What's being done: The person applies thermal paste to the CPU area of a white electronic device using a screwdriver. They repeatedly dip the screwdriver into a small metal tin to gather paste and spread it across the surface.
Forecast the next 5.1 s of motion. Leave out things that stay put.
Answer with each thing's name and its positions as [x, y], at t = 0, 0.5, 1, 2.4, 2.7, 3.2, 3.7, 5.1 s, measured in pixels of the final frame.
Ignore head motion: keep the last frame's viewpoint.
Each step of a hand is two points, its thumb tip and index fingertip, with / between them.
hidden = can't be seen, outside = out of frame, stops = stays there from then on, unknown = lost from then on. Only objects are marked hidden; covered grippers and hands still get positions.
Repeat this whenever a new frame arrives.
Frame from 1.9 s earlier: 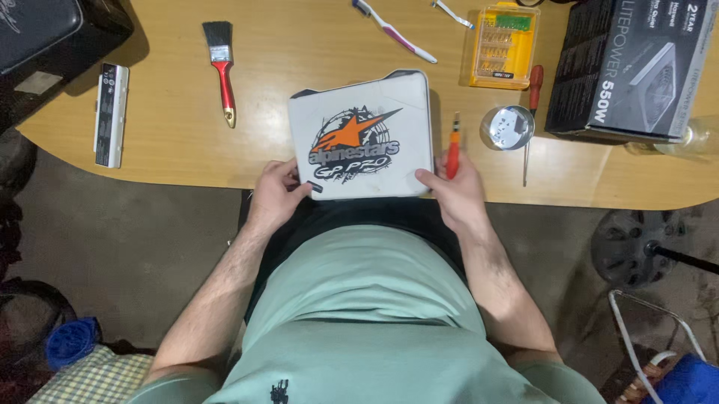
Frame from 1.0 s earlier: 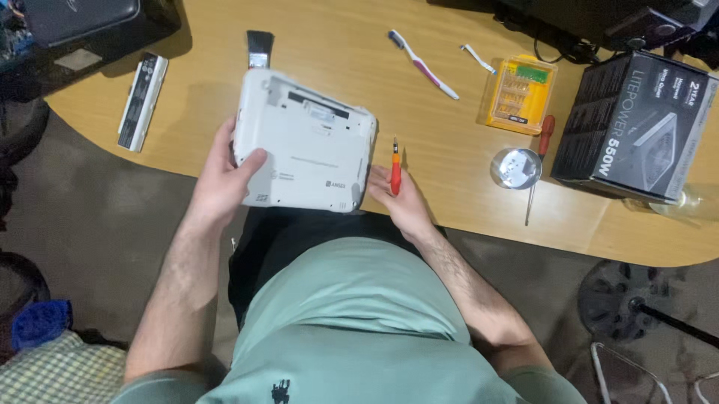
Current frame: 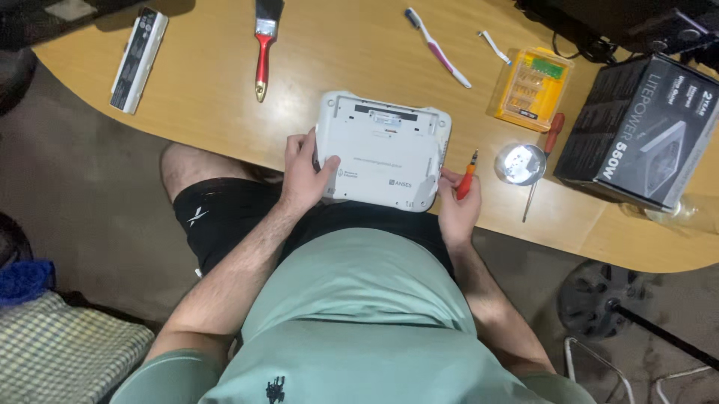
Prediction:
orange-handled screwdriver: [467, 177] [465, 174] [464, 179] [540, 174] [497, 172] [512, 171] [509, 165] [419, 117]
small round metal tin: [520, 164] [520, 164] [520, 164] [522, 161] [479, 159] [469, 157] stops
left hand: [337, 157]/[314, 128] [331, 150]/[313, 123] [339, 147]/[316, 112] [385, 183]/[383, 135] [376, 176]/[372, 128] [375, 170]/[369, 130] [380, 163]/[368, 123] [381, 138]/[369, 118]
right hand: [443, 179]/[452, 179] [445, 175]/[451, 182] [443, 179]/[452, 184] [497, 173]/[541, 174] [460, 174]/[498, 170] [518, 174]/[517, 167] [500, 162]/[509, 161] [415, 108]/[420, 113]

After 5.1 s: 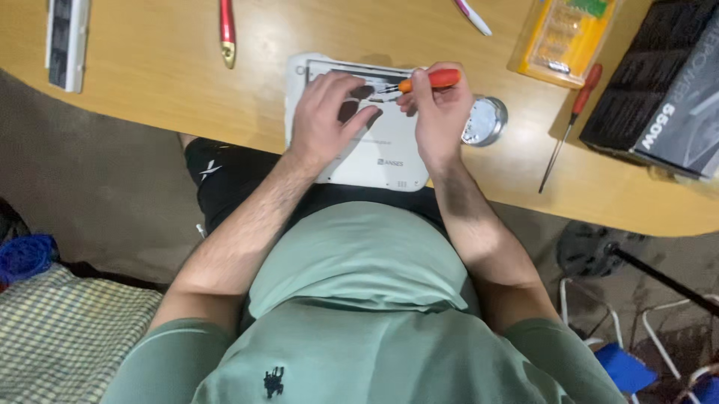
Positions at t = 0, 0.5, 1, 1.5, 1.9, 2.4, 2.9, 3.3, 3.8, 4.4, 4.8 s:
orange-handled screwdriver: [425, 81] [407, 81] [408, 86] [407, 89] [409, 87] [406, 89] [403, 93] [405, 92] [404, 92] [426, 88] [442, 87]
left hand: [378, 108]/[362, 83] [365, 95]/[365, 90] [363, 94]/[363, 94] [363, 94]/[361, 97] [362, 94]/[362, 98] [361, 96]/[362, 99] [361, 96]/[359, 97] [361, 96]/[361, 96] [362, 97]/[361, 95] [365, 98]/[364, 94] [392, 118]/[395, 92]
right hand: [419, 69]/[426, 74] [399, 71]/[410, 71] [401, 76]/[410, 78] [398, 80]/[409, 81] [398, 80]/[411, 80] [395, 83]/[407, 82] [382, 92]/[403, 85] [383, 90]/[405, 85] [383, 89]/[405, 86] [409, 85]/[429, 81] [427, 81]/[447, 82]

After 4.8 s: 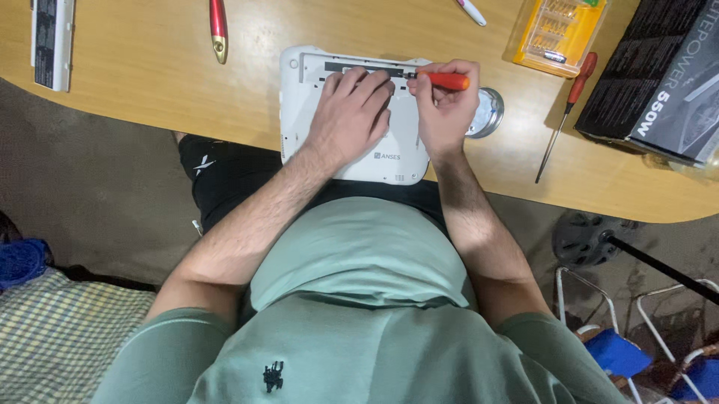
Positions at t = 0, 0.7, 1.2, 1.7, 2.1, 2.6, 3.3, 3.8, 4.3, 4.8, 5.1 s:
orange-handled screwdriver: [437, 79] [431, 74] [428, 77] [412, 68] [409, 70] [417, 67] [407, 64] [409, 68] stops
left hand: [387, 111]/[390, 85] [394, 110]/[394, 75] [395, 107]/[396, 66] stops
right hand: [423, 73]/[442, 73] [416, 67]/[435, 69] [411, 70]/[427, 69] [412, 76]/[406, 71] [422, 82]/[420, 73] [413, 71]/[439, 69] [407, 58]/[434, 42] [403, 62]/[433, 61] [404, 60]/[435, 68] [413, 62]/[439, 76] [409, 72]/[421, 71]

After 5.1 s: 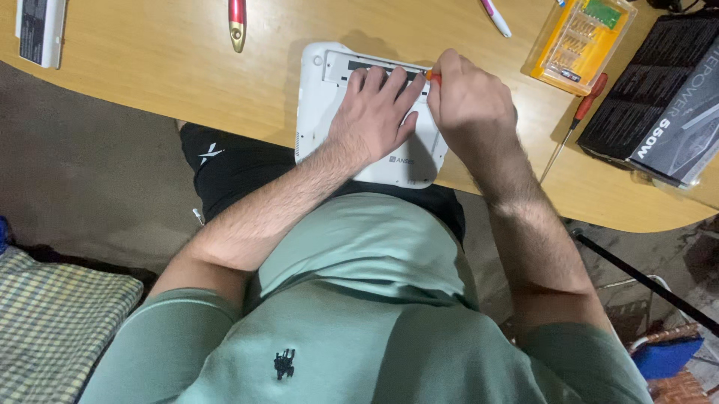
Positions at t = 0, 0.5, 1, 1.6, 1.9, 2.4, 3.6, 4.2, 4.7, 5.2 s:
orange-handled screwdriver: [435, 76] [436, 75] [443, 74] [494, 174] [531, 160] [521, 147] [529, 147] [414, 71] [403, 77] [403, 81]
left hand: [416, 113]/[420, 74] [415, 113]/[421, 73] [415, 111]/[423, 73] [409, 112]/[415, 69] [407, 113]/[413, 74] [408, 138]/[411, 90] [386, 127]/[385, 95] [364, 104]/[345, 72] [359, 93]/[355, 88] [361, 92]/[353, 94]
right hand: [433, 80]/[446, 80] [434, 78]/[442, 74] [439, 73]/[452, 68] [495, 170]/[494, 170] [521, 152]/[532, 152] [512, 137]/[523, 139] [515, 139]/[530, 137] [400, 69]/[418, 59] [389, 77]/[408, 67] [389, 80]/[409, 70]

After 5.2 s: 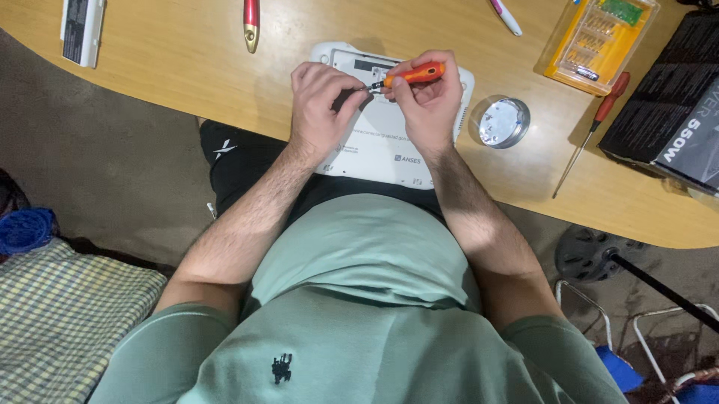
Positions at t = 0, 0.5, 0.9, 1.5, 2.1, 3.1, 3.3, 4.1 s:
orange-handled screwdriver: [409, 76] [406, 79] [409, 77] [398, 60] [390, 66] [383, 75] [383, 75] [388, 70]
left hand: [368, 89]/[361, 91] [368, 89]/[360, 93] [373, 96]/[361, 80] [376, 97]/[362, 66] [379, 98]/[364, 61] stops
right hand: [396, 76]/[415, 66] [392, 80]/[410, 68] [394, 80]/[414, 67] [380, 57]/[397, 49] [377, 64]/[390, 56] [373, 68]/[379, 68] [373, 67]/[379, 67] [377, 65]/[386, 61]

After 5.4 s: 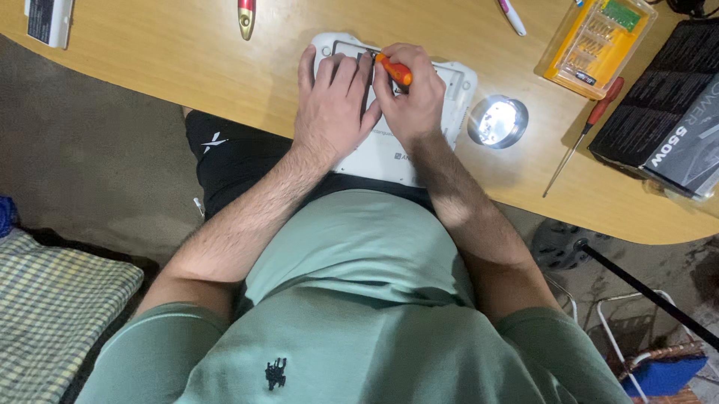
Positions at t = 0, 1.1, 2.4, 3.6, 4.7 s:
orange-handled screwdriver: [393, 68] [401, 62] [409, 66] [407, 62] [399, 61]
left hand: [382, 95]/[365, 55] [383, 97]/[364, 56] [360, 79]/[357, 56] [367, 82]/[363, 71] [370, 85]/[367, 55]
right hand: [382, 63]/[390, 60] [385, 58]/[402, 53] [393, 64]/[413, 56] [389, 57]/[409, 51] [382, 59]/[399, 51]

